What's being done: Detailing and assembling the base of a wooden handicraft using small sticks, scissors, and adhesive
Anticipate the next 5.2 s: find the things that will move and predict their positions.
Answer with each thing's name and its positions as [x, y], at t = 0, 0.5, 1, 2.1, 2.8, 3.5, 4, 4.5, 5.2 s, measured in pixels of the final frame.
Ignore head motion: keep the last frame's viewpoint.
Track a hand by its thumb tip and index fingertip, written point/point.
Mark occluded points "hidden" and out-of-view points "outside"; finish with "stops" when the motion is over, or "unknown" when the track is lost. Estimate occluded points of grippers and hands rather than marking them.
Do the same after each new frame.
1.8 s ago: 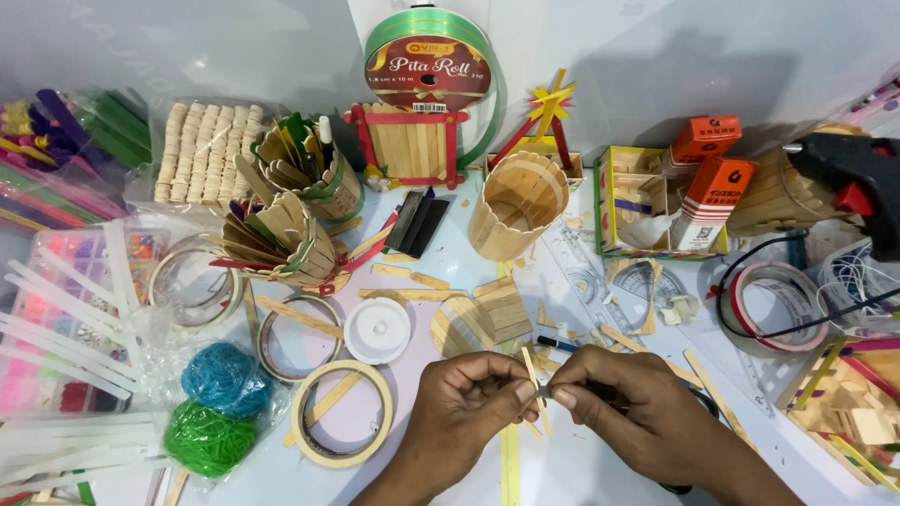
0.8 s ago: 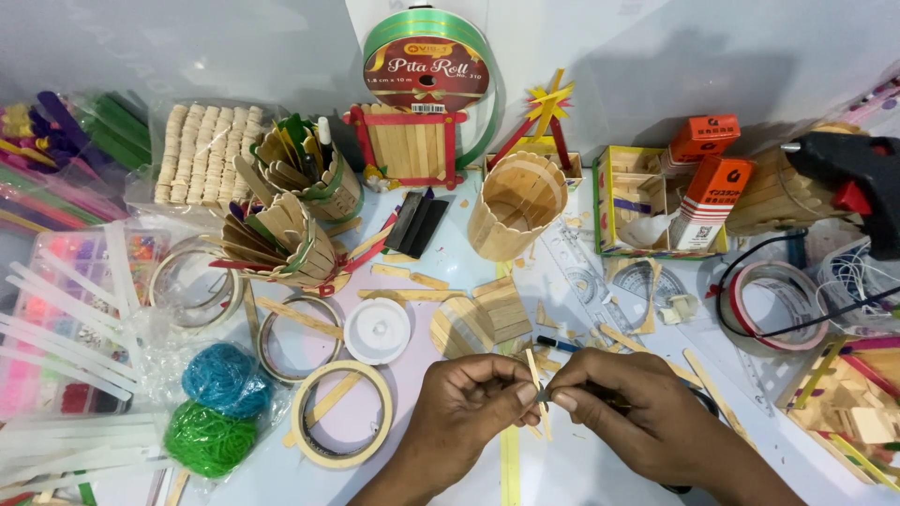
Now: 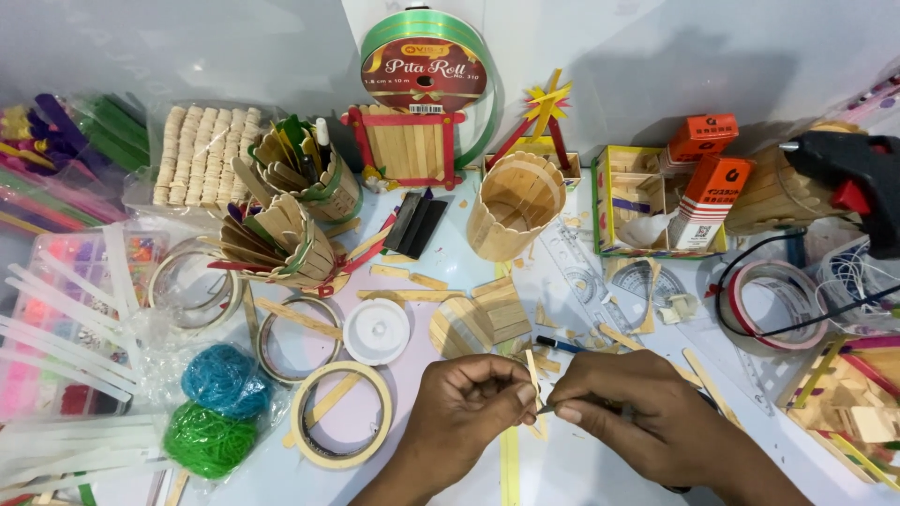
thin notched wooden stick: [537, 391] [521, 374] [525, 380] [540, 397] [540, 401] [544, 409] [547, 413] [540, 408] [540, 408]
yellow utility knife: [602, 406] [603, 377] [607, 400] [609, 393] [610, 396] [612, 396] [612, 394] [604, 385] [611, 385]
left hand: [532, 391]/[534, 392] [515, 375]/[518, 377] [521, 375]/[524, 380] [534, 397]/[541, 396] [535, 401]/[541, 400] [537, 404]/[545, 404] [542, 410]/[552, 412] [536, 403]/[537, 407] [536, 402]/[539, 403]
right hand: [562, 408]/[546, 411] [567, 370]/[554, 376] [557, 395]/[547, 386] [559, 409]/[562, 403] [558, 414]/[564, 410] [564, 417]/[567, 414] [563, 412]/[564, 403] [572, 412]/[580, 408] [571, 408]/[563, 392]

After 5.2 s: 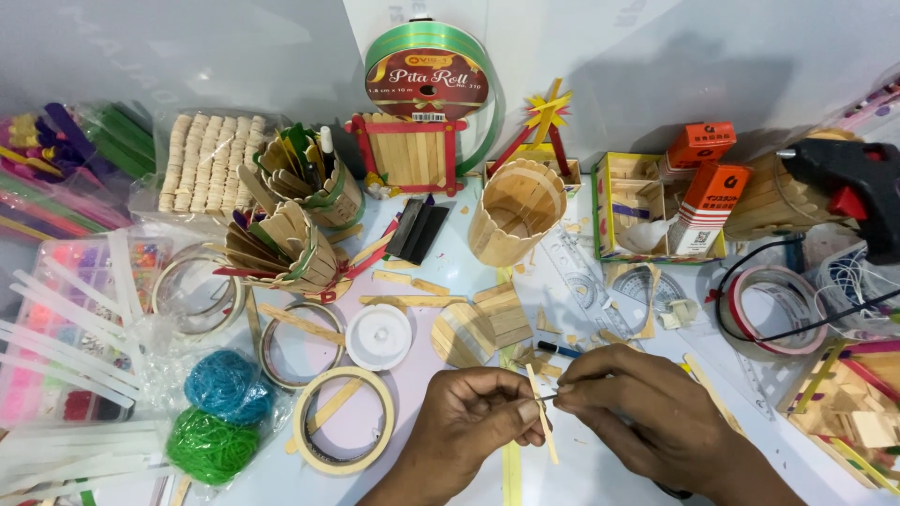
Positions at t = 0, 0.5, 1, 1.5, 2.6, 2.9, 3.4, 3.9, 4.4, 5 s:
thin notched wooden stick: [541, 413] [540, 414] [540, 412] [519, 380] [509, 371] [470, 346] [459, 336] [513, 384] [519, 386] [523, 390]
thin wooden stick: hidden hidden hidden [517, 426] [517, 426] [517, 426] [515, 417] [532, 389] [530, 396] [533, 400]
yellow utility knife: [612, 389] [608, 401] [616, 404] [613, 362] [582, 400] [610, 437] [596, 434] [594, 398] [584, 401] [580, 401]
left hand: [537, 407]/[540, 407] [535, 409]/[539, 417] [535, 407]/[538, 414] [513, 381]/[513, 386] [507, 364]/[509, 367] [469, 344]/[472, 341] [454, 336]/[455, 330] [508, 375]/[511, 376] [514, 382]/[518, 386] [520, 384]/[521, 382]
right hand: [572, 412]/[564, 397] [561, 411]/[556, 395] [567, 417]/[561, 403] [578, 358]/[558, 332] [533, 400]/[541, 413] [526, 443]/[543, 414] [536, 432]/[543, 428] [537, 400]/[534, 399] [528, 402]/[527, 405] [528, 404]/[531, 410]

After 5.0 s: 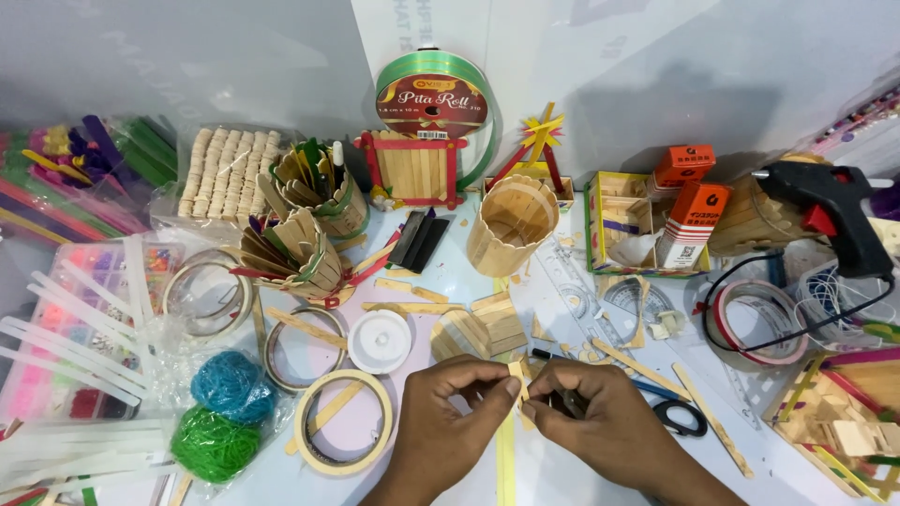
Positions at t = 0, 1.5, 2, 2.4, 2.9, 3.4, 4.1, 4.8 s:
thin wooden stick: [526, 389] [515, 386] [514, 385] [515, 385] [523, 386] [518, 381] [515, 385] [507, 386]
left hand: [515, 383]/[516, 383] [491, 361]/[491, 364] [491, 360]/[492, 362] [490, 360]/[491, 363] [491, 363]/[492, 365] [488, 360]/[489, 360] [492, 361]/[493, 366] [489, 361]/[492, 367]

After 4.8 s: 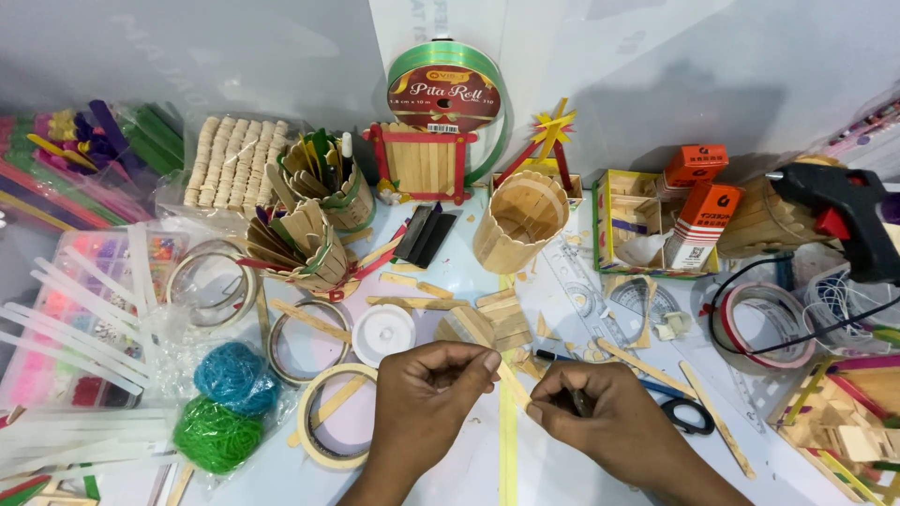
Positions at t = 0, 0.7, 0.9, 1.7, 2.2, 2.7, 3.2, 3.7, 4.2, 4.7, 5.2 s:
thin notched wooden stick: [512, 384] [508, 385] [507, 385] [473, 424] [477, 424] [495, 420] [497, 415] [506, 404] stops
thin wooden stick: [517, 384] [513, 385] [513, 385] [478, 424] [482, 424] [501, 419] [503, 415] [512, 404] stops
yellow utility knife: [581, 402] [576, 406] [575, 405] [549, 413] hidden hidden hidden hidden hidden hidden hidden
left hand: [495, 358]/[498, 364] [493, 360]/[495, 364] [494, 362]/[496, 366] [474, 386]/[472, 399] [478, 383]/[471, 406] [495, 381]/[496, 394] [498, 379]/[497, 383] [508, 464]/[511, 350] [504, 450]/[494, 364] [507, 442]/[494, 368] [504, 442]/[495, 365]
right hand: [526, 408]/[534, 417] [520, 409]/[522, 418] [522, 410]/[518, 420] [522, 424]/[512, 386] [508, 432]/[502, 384] [500, 406]/[501, 411] [497, 403]/[499, 402] [506, 393]/[514, 397] [501, 395]/[508, 402] stops

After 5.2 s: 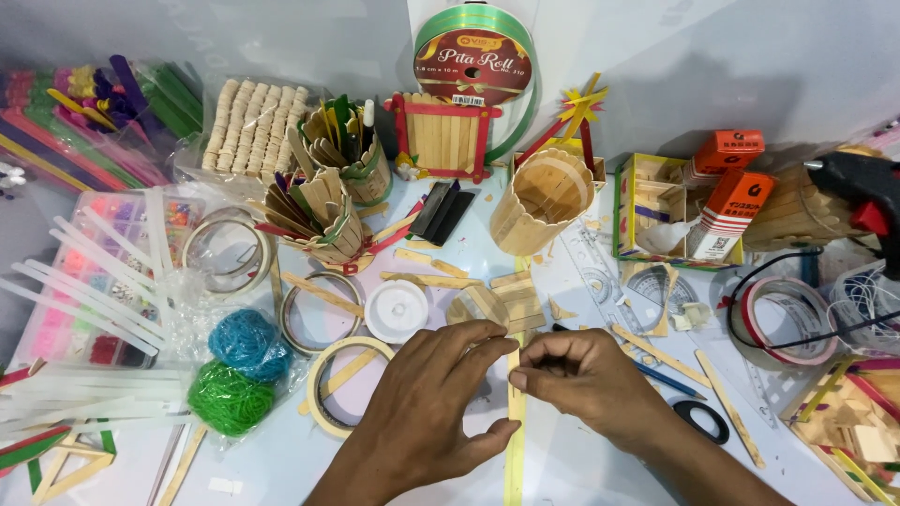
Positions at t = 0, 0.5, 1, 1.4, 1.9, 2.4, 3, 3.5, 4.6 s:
thin notched wooden stick: [512, 382] [506, 377] [507, 379] [507, 379] [495, 373] [486, 371] [483, 368] [484, 369] [496, 376]
thin wooden stick: [517, 382] [512, 377] [513, 379] [513, 379] [501, 373] [492, 371] [489, 368] [490, 369] [501, 376]
blue pencil: [638, 367] [638, 367] [638, 367] [638, 367] [638, 367] [638, 367] [635, 343] [614, 350] [560, 321]
left hand: [514, 422]/[510, 345] [514, 408]/[505, 340] [520, 411]/[504, 340] [517, 405]/[505, 343] [499, 410]/[492, 334] [491, 409]/[483, 335] [488, 406]/[482, 335] [489, 406]/[481, 332] [501, 409]/[492, 339]
right hand: [511, 377]/[515, 380] [505, 408]/[519, 418] [507, 407]/[522, 419] [506, 406]/[521, 420] [543, 382]/[535, 383] [611, 380]/[612, 379] [595, 360]/[606, 350] [630, 372]/[635, 361] [591, 378]/[578, 377]

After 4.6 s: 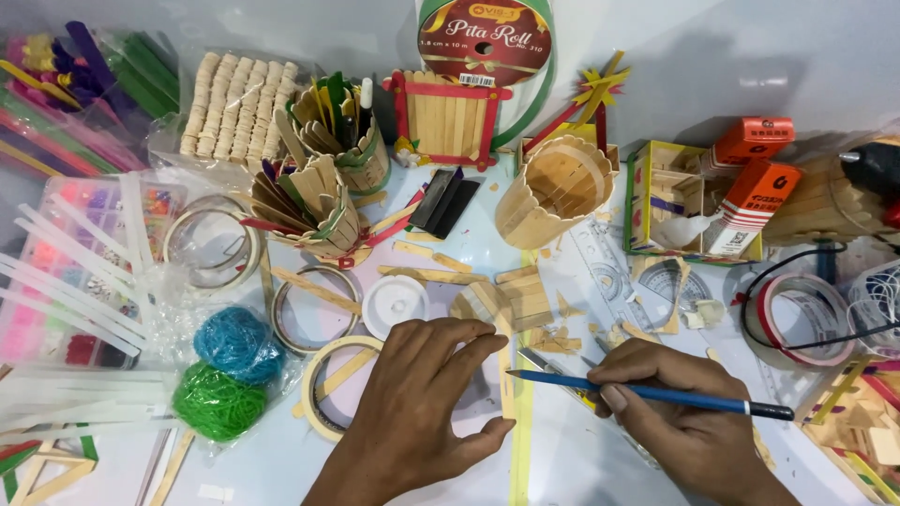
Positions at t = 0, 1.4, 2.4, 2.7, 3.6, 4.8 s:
blue pencil: [650, 392] [649, 390] [646, 407] [644, 406] [644, 403] [653, 355]
right hand: [607, 386]/[592, 383] [604, 383]/[589, 381] [598, 405]/[587, 401] [596, 402]/[582, 397] [596, 400]/[584, 398] [627, 338]/[662, 345]

